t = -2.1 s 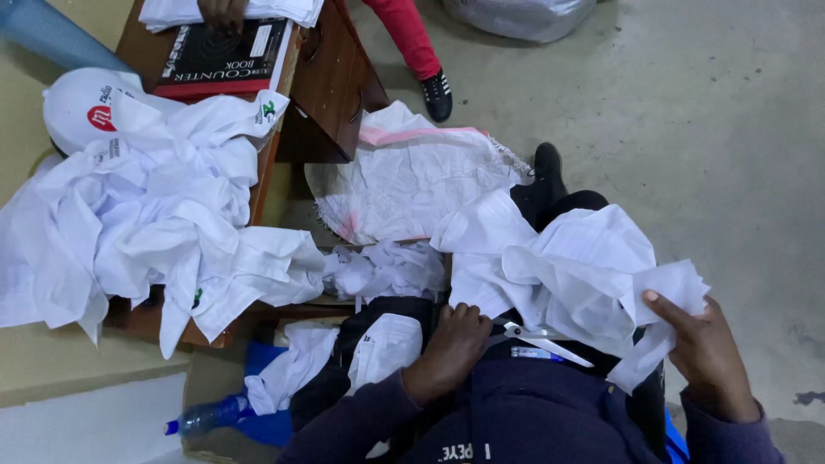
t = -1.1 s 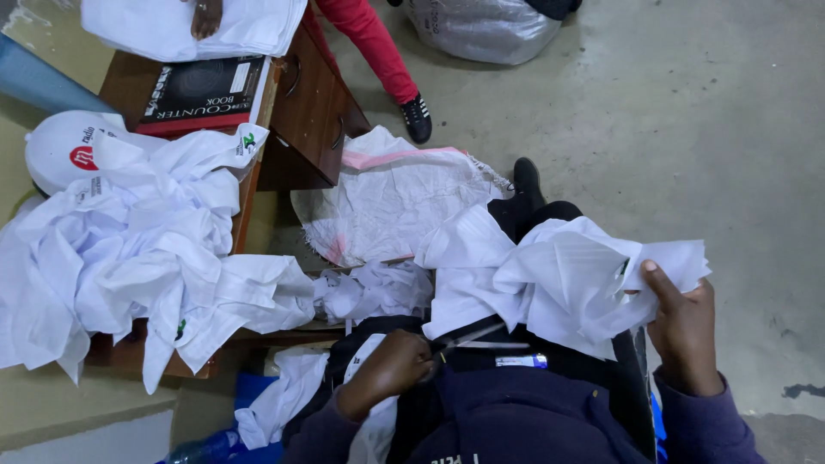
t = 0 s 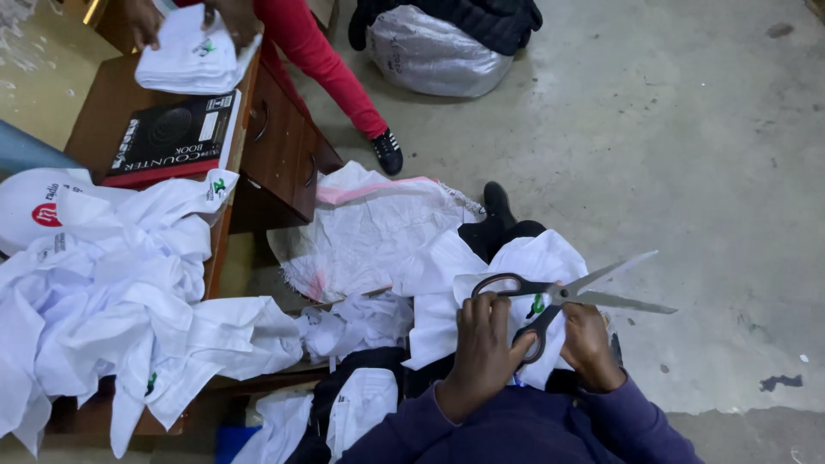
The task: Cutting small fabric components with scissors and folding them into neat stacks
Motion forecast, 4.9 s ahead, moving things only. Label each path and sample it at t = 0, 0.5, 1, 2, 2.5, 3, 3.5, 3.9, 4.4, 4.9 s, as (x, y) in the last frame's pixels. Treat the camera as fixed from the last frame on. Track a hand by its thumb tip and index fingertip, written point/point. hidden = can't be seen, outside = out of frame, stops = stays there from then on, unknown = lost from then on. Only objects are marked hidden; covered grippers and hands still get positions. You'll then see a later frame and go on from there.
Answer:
black-handled scissors: (561, 294) (543, 298) (481, 277) (483, 349) (479, 357) (482, 344) (486, 342) (488, 340) (466, 278) (498, 277)
white backing fabric scraps: hidden hidden hidden hidden hidden hidden hidden hidden (532, 371) (507, 355)
left hand: (534, 335)/(509, 305) (521, 330)/(512, 296) (522, 336)/(515, 317) (468, 392)/(465, 387) (458, 408)/(448, 408) (466, 397)/(462, 392) (472, 390)/(467, 383) (477, 387)/(467, 388) (501, 322)/(496, 310) (501, 336)/(494, 330)
right hand: (546, 320)/(547, 301) (556, 296)/(545, 296) (560, 287)/(563, 313) (534, 289)/(532, 307) (537, 285)/(530, 300) (518, 307)/(516, 326) (509, 315)/(507, 285) (516, 320)/(513, 313) (537, 316)/(530, 300) (514, 360)/(506, 326)

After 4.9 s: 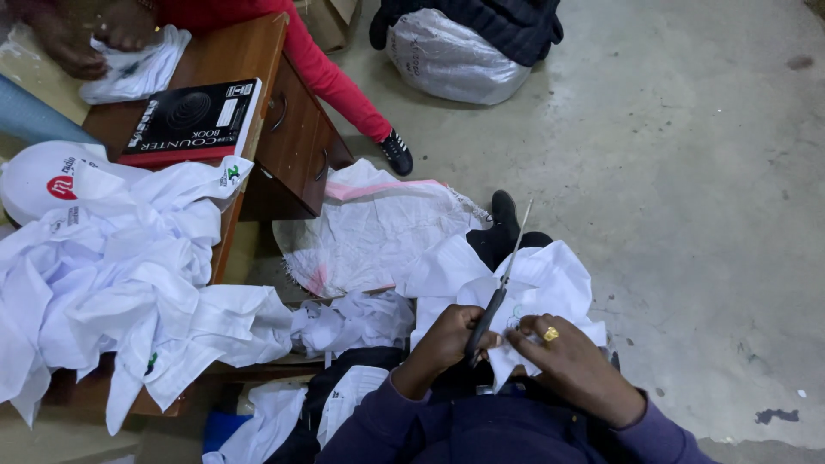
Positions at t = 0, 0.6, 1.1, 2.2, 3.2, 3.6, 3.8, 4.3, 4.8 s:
black-handled scissors: (503, 282) (488, 354) (490, 365) (504, 344) (500, 342) (474, 343) (467, 341) (455, 345) (464, 365)
white backing fabric scraps: (505, 361) (566, 363) (537, 354) (532, 361) (511, 376) (525, 363) (530, 376) (536, 364) (532, 361)
left hand: (502, 342)/(495, 335) (472, 405)/(472, 396) (469, 404)/(463, 391) (481, 394)/(471, 378) (471, 385)/(464, 374) (440, 376)/(435, 367) (423, 375)/(424, 357) (411, 378)/(416, 358) (450, 409)/(438, 403)
right hand: (512, 366)/(507, 332) (566, 303)/(555, 308) (551, 322)/(555, 295) (531, 343)/(534, 319) (512, 358)/(520, 345) (546, 346)/(532, 326) (539, 343)/(525, 322) (537, 315)/(543, 317) (528, 320)/(532, 317)

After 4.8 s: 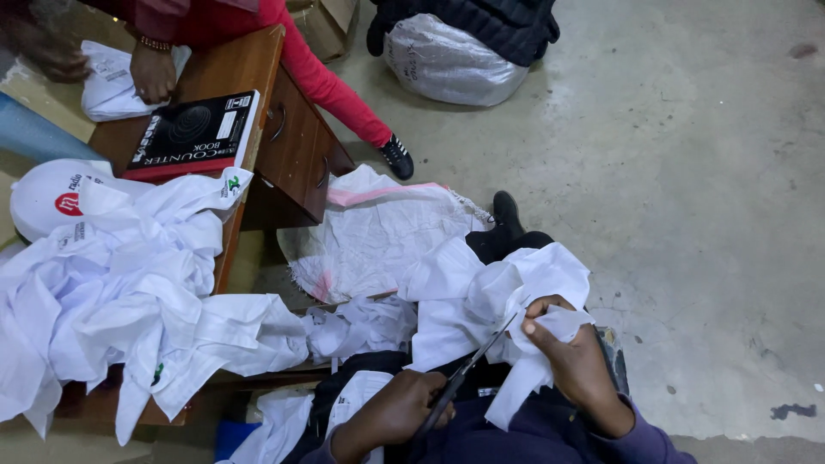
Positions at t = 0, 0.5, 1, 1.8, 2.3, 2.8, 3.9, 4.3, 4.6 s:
black-handled scissors: (464, 369) (468, 361) (474, 354) (410, 290) (422, 291) (519, 275) (336, 154) (530, 253) (483, 251)
white cloth with embroidered logo: (528, 286) (528, 286) (525, 286) (526, 300) (525, 293) (713, 278) (598, 367) stops
white cloth with embroidered logo: (441, 294) (441, 294) (441, 294) (441, 294) (441, 294) (489, 303) (421, 231) (483, 281) (513, 302)
white backing fabric scraps: (531, 363) (527, 362) (523, 364) (575, 355) (503, 354) hidden (479, 337) (592, 299) (581, 370)
left hand: (452, 413)/(439, 408) (454, 410)/(442, 398) (450, 403)/(443, 388) (427, 329)/(425, 323) (438, 329)/(437, 324) (533, 319)/(508, 303) (413, 200)/(394, 192) (515, 289)/(509, 282) (520, 295)/(506, 285)
right hand: (526, 322)/(530, 318) (505, 339)/(511, 338) (506, 337)/(506, 336) (571, 341)/(558, 331) (524, 351)/(509, 341) (773, 252)/(767, 244) (472, 356)/(470, 314) (566, 294)/(565, 286) (559, 302)/(555, 281)

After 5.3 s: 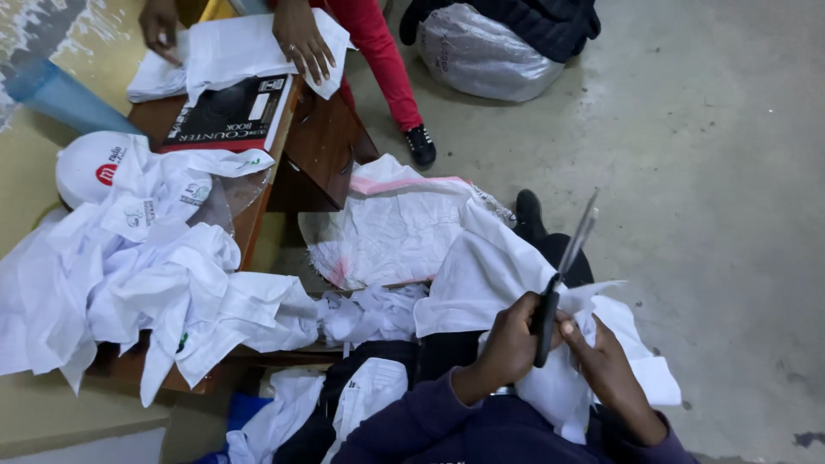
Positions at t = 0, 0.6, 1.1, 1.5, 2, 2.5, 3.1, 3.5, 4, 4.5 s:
black-handled scissors: (557, 280) (530, 348) (482, 382) (496, 372) (499, 368) (505, 375) (518, 359) (517, 361) (511, 347) (498, 355)
white cloth with embroidered logo: (509, 296) (555, 297) (552, 293) (549, 293) (542, 294) (530, 295) (517, 293) (508, 294) (505, 283) (511, 287)
left hand: (572, 327)/(556, 316) (516, 388)/(506, 380) (453, 417)/(446, 414) (453, 403)/(456, 396) (471, 401)/(463, 394) (483, 401)/(484, 380) (502, 403)/(499, 390) (501, 403)/(501, 381) (463, 378)/(465, 364) (441, 358)/(449, 352)
right hand: (566, 322)/(566, 333) (629, 306)/(619, 286) (641, 284)/(636, 265) (627, 302)/(632, 282) (608, 313)/(609, 291) (588, 325)/(586, 307) (561, 350)/(568, 320) (555, 367)/(558, 342) (581, 348)/(569, 326) (583, 337)/(565, 338)

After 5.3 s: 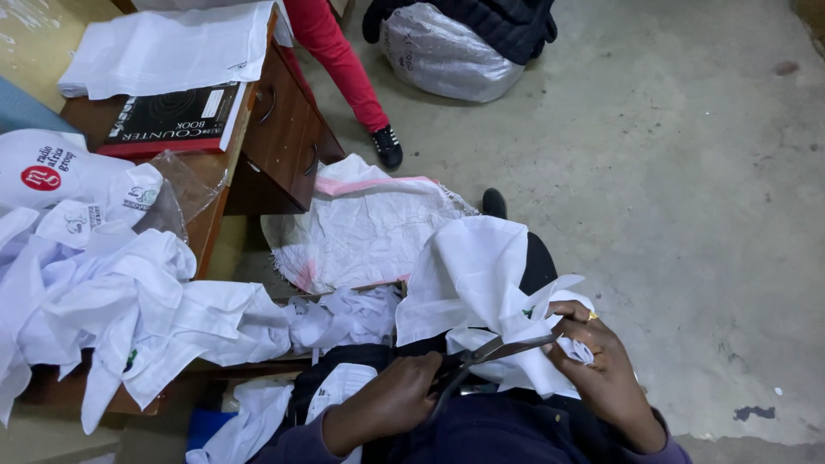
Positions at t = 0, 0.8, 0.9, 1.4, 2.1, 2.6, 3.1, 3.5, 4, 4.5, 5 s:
black-handled scissors: (480, 354) (469, 357) (471, 322) (508, 296) (479, 282) (485, 279) (481, 328) (438, 374) (439, 370) (438, 376) (451, 363)
white cloth with embroidered logo: (480, 290) (478, 289) (476, 289) (477, 286) (472, 283) (475, 284) (484, 289) (481, 283) (468, 281) stops
white backing fabric scraps: (574, 351) (552, 350) (547, 360) (582, 378) (548, 396) (545, 394) (558, 372) (551, 358) (538, 349) (537, 346) (528, 354)
left hand: (441, 393)/(435, 382) (444, 382)/(425, 379) (450, 360)/(438, 354) (497, 338)/(490, 325) (513, 342)/(508, 338) (511, 336)/(510, 333) (482, 369)/(477, 363) (416, 411)/(406, 409) (416, 407)/(406, 402) (409, 406)/(401, 409) (428, 410)/(416, 398)
right hand: (547, 344)/(547, 348) (539, 341)/(541, 347) (541, 340)/(531, 342) (592, 361)/(598, 347) (522, 337)/(521, 363) (518, 338)/(523, 364) (546, 321)/(554, 347) (531, 312)/(544, 331) (521, 312)/(533, 334) (526, 307)/(532, 327) (511, 321)/(513, 335)

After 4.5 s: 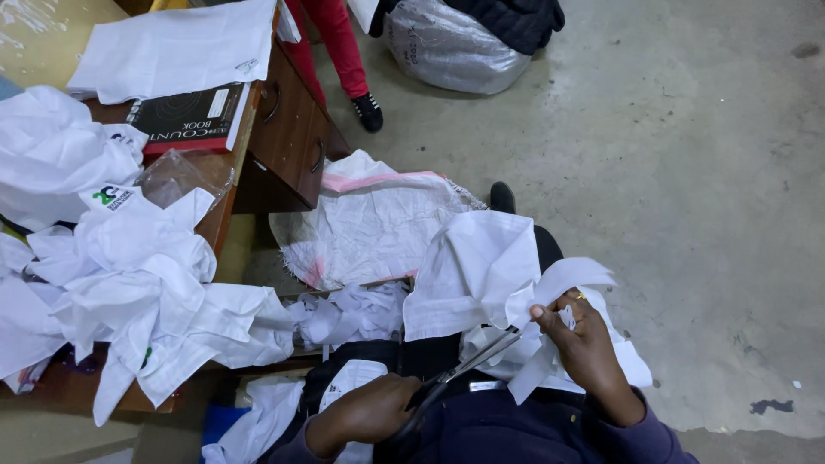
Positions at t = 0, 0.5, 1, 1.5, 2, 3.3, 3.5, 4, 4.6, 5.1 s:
black-handled scissors: (447, 376) (460, 363) (470, 359) (467, 360) (452, 348) (449, 362) (448, 362) (461, 353) (485, 300) (501, 281)
white backing fabric scraps: (548, 345) (539, 354) (531, 361) (528, 366) (560, 368) (518, 384) (513, 387) (513, 390) (536, 351) (534, 300)
left hand: (419, 407)/(411, 409) (438, 410)/(426, 398) (440, 399)/(434, 394) (439, 391)/(429, 389) (412, 369)/(415, 360) (411, 406)/(408, 399) (413, 403)/(410, 398) (419, 394)/(414, 399) (519, 361)/(508, 345) (506, 326)/(496, 308)
right hand: (536, 306)/(542, 326) (520, 321)/(522, 334) (515, 334)/(510, 335) (518, 336)/(525, 358) (591, 304)/(528, 334) (506, 354)/(522, 365) (504, 356)/(518, 365) (502, 368)/(511, 377) (549, 324)/(537, 335) (535, 271)/(545, 273)

